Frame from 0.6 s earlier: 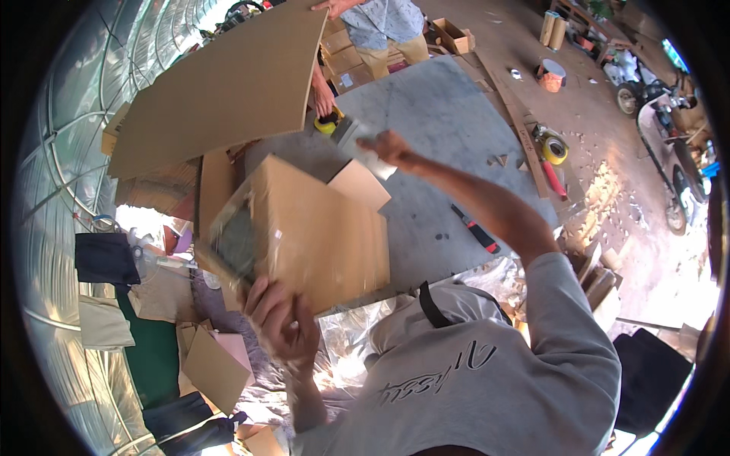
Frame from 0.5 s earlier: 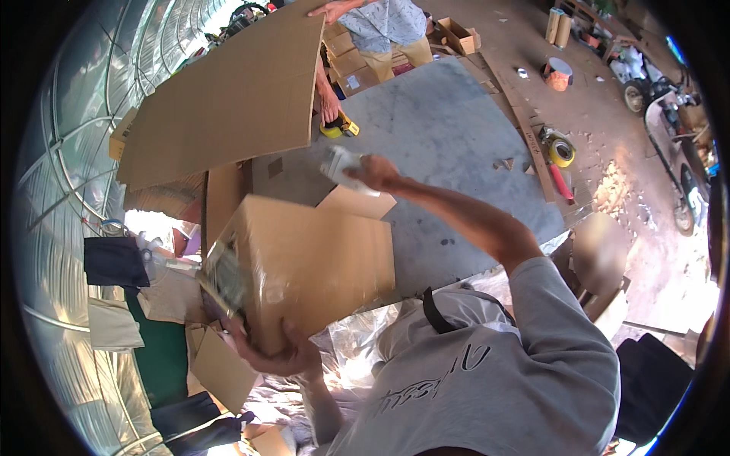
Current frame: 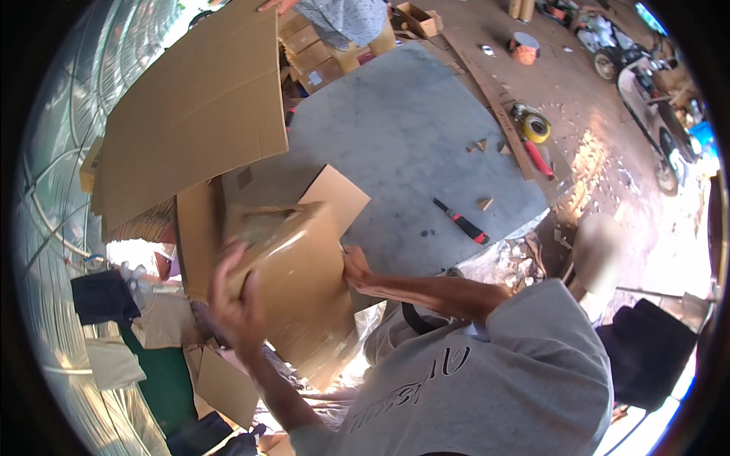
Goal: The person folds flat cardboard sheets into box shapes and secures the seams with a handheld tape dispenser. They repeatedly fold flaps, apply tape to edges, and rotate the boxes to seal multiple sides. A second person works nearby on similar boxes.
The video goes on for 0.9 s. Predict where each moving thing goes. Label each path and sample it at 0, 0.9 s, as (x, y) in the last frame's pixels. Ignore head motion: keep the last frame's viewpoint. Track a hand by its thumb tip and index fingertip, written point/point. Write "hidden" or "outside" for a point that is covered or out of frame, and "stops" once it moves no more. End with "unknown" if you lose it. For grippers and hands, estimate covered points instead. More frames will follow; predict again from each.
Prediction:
taped brown cardboard box: (294, 291) (394, 268)
gray handheld tape dispenser: (380, 226) (480, 302)
left hand: (251, 274)/(241, 254) (424, 240)/(426, 211)
right hand: (330, 250)/(333, 258) (486, 300)/(473, 305)

